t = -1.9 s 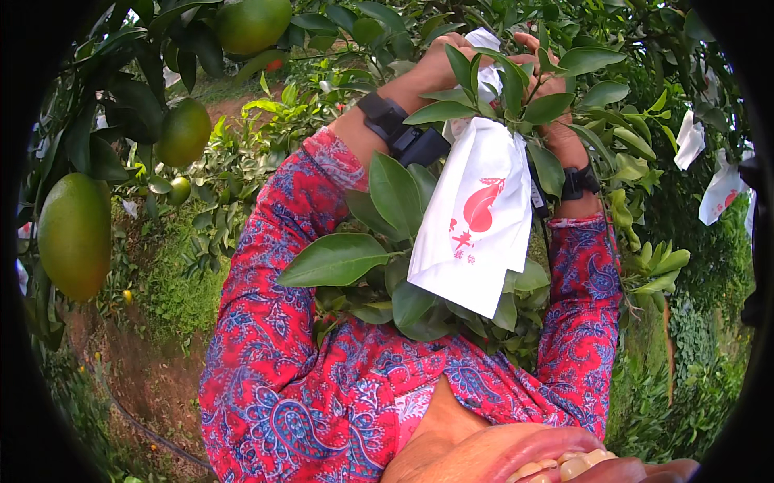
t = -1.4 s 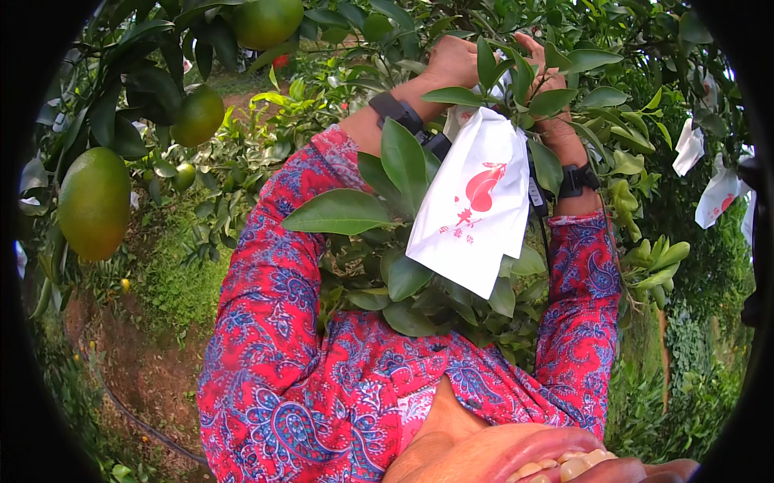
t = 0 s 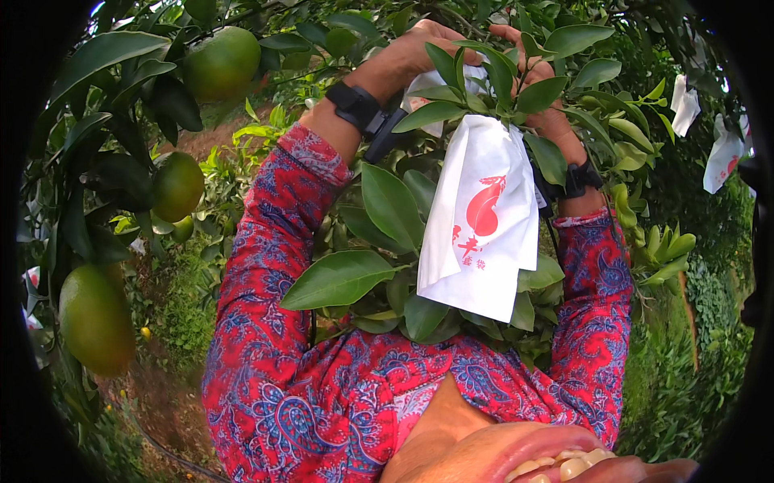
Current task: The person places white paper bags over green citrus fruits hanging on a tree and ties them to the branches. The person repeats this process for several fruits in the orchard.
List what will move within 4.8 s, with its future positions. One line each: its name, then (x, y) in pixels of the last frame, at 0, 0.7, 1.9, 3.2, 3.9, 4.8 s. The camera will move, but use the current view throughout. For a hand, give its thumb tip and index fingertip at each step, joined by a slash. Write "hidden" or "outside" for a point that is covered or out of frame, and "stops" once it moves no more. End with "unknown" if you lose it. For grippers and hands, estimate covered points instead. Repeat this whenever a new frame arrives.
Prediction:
white paper bag with red print: (440, 94) (453, 95) hidden hidden (557, 30) (557, 30)
left hand: (475, 57)/(471, 60) (472, 51)/(473, 59) (442, 52)/(447, 54) (354, 420)/(386, 381) (380, 369)/(394, 350) (413, 323)/(419, 310)
right hand: (495, 72)/(495, 60) (466, 45)/(472, 26) (447, 54)/(451, 37) (525, 157)/(505, 130) (460, 308)/(466, 292) (486, 324)/(492, 321)

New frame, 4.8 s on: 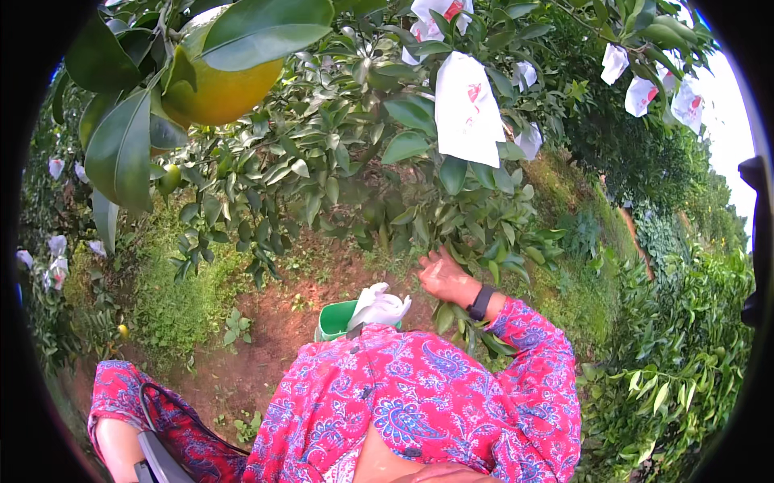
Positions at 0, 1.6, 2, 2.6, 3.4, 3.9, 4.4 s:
right hand: (422, 283)/(428, 279) (381, 280)/(379, 278) (389, 284)/(391, 289) (373, 262)/(373, 270) (375, 269)/(370, 261) (365, 273)/(361, 261) (378, 278)/(383, 276)

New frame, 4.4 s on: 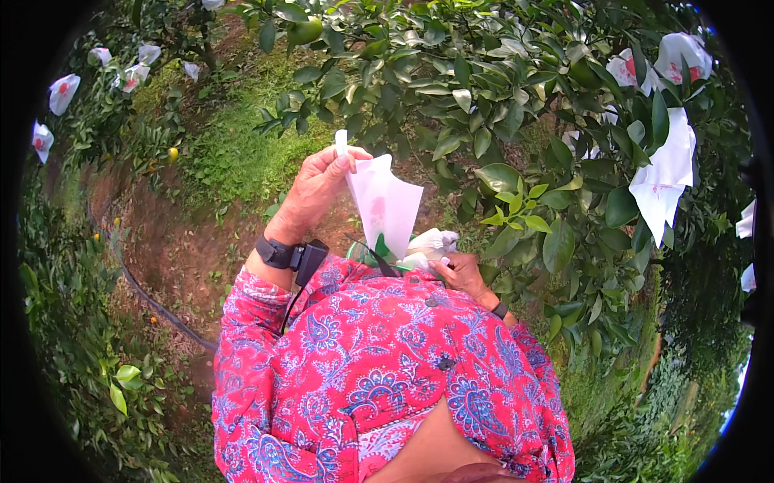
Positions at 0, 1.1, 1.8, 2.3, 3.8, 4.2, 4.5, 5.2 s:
white paper bag with red print: (383, 203) (463, 226) (464, 260) (385, 138) (431, 188) (433, 216) (426, 223) (444, 205)
white paper bag: hidden (470, 244) (466, 267) (476, 278) hidden hidden hidden hidden
left hand: (347, 155)/(361, 166) (480, 175)/(473, 172) (484, 206)/(484, 204) (387, 78)/(406, 91) (457, 138)/(467, 144) (475, 181)/(490, 175) (473, 168)/(488, 171) (453, 195)/(444, 188)
right hand: (433, 264)/(438, 264) (520, 244)/(526, 257) (505, 253)/(506, 260) (525, 286)/(512, 273) (483, 217)/(486, 208) (468, 216)/(468, 213) (465, 214)/(464, 213) (455, 198)/(468, 219)

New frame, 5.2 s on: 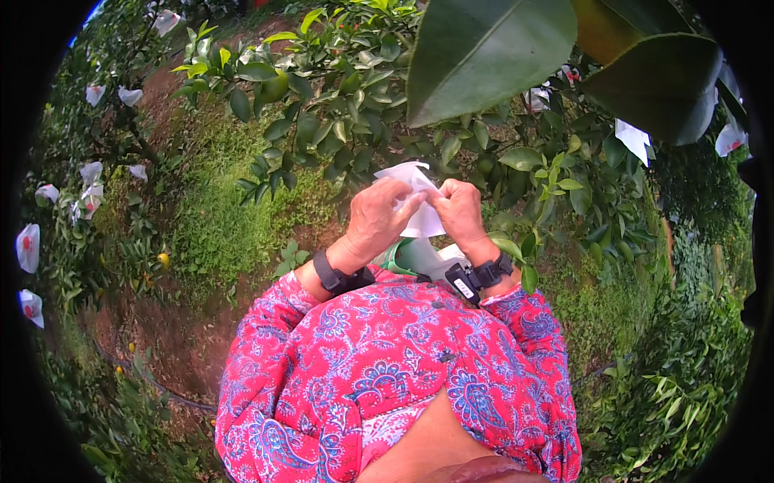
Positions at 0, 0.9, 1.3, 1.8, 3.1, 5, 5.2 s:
white paper bag with red print: (414, 203) (395, 204) (381, 232) (409, 237) (424, 192) (452, 199) (450, 198)
left hand: (417, 193)/(408, 189) (402, 184)/(409, 181) (407, 199)/(414, 197) (429, 221)/(431, 222) (474, 140)/(471, 139) (464, 159)/(461, 132) (466, 159)/(457, 136)
right hand: (420, 193)/(439, 204) (437, 210)/(427, 199) (439, 215)/(428, 206) (445, 239)/(433, 227) (461, 191)/(464, 190) (481, 168)/(479, 157) (480, 161)/(474, 157)

